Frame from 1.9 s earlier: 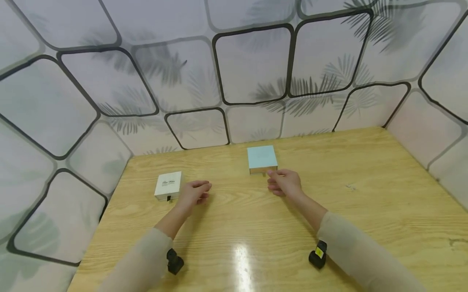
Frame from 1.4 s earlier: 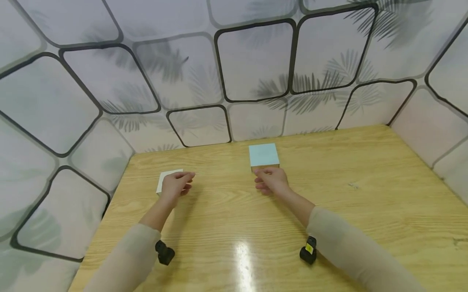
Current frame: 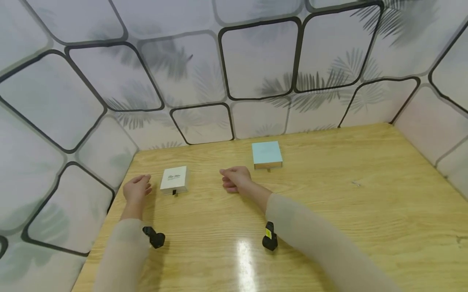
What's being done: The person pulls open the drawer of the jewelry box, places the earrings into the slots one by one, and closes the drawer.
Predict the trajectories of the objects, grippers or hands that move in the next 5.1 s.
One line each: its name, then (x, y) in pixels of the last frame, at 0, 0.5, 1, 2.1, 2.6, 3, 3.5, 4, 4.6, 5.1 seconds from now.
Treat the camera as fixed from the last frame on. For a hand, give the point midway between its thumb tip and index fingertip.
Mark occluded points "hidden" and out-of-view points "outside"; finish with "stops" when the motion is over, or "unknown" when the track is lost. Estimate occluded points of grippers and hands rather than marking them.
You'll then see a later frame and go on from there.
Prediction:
white jewelry box with drawer: (174, 179) (174, 179) (174, 179) (176, 180) (177, 184) (182, 186) (188, 188) (194, 191) (202, 194) (209, 196)
left hand: (148, 174) (142, 179) (150, 179) (164, 181) (166, 186) (171, 188) (178, 188) (184, 191) (191, 193) (198, 193)
right hand: (221, 172) (208, 168) (194, 172) (185, 176) (184, 182) (191, 184) (197, 186) (203, 188) (211, 190) (218, 190)

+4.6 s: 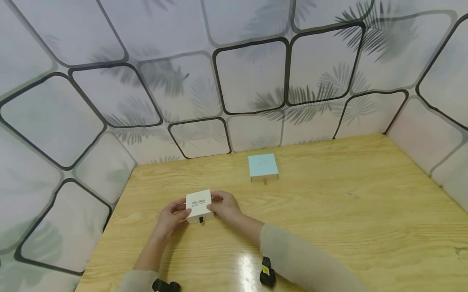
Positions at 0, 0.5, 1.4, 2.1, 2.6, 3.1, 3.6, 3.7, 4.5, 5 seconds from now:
white jewelry box with drawer: (199, 205) (206, 206) (223, 207) (237, 207) (245, 207) (256, 207) (267, 207) (268, 207) (271, 210) (271, 210)
left hand: (189, 204) (196, 205) (213, 206) (226, 205) (235, 205) (246, 205) (255, 204) stops
right hand: (208, 201) (215, 201) (233, 203) (246, 203) (255, 203) (267, 204) (277, 203) (278, 203) (281, 206) (282, 206)

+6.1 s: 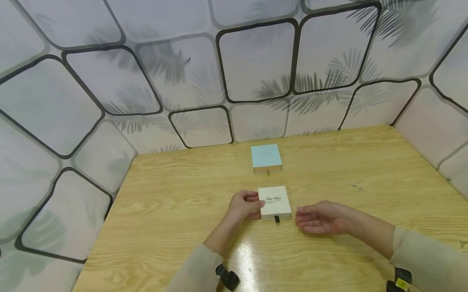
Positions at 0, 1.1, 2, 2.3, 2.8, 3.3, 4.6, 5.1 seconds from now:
right hand: (296, 211) (277, 222) (274, 220) (274, 223) (274, 225) (274, 227) (276, 236) (277, 239)

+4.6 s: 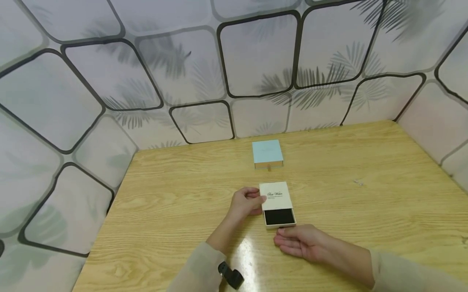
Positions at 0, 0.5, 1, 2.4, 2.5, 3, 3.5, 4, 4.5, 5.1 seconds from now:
right hand: (277, 232) (277, 234) (279, 240) (290, 243) (293, 240) (307, 229) (318, 210) (333, 192) (345, 184) (363, 175)

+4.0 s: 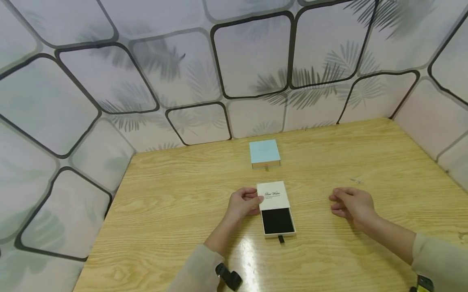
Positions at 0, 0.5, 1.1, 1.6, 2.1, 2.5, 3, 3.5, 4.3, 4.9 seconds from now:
small silver earring: (358, 182) (358, 182) (358, 182) (358, 182) (357, 181) (359, 182) (343, 185) (324, 194) (299, 208) (280, 215)
right hand: (330, 191) (341, 183) (359, 173) (360, 179) (358, 182) (360, 184) (344, 187) (325, 196) (301, 212) (281, 218)

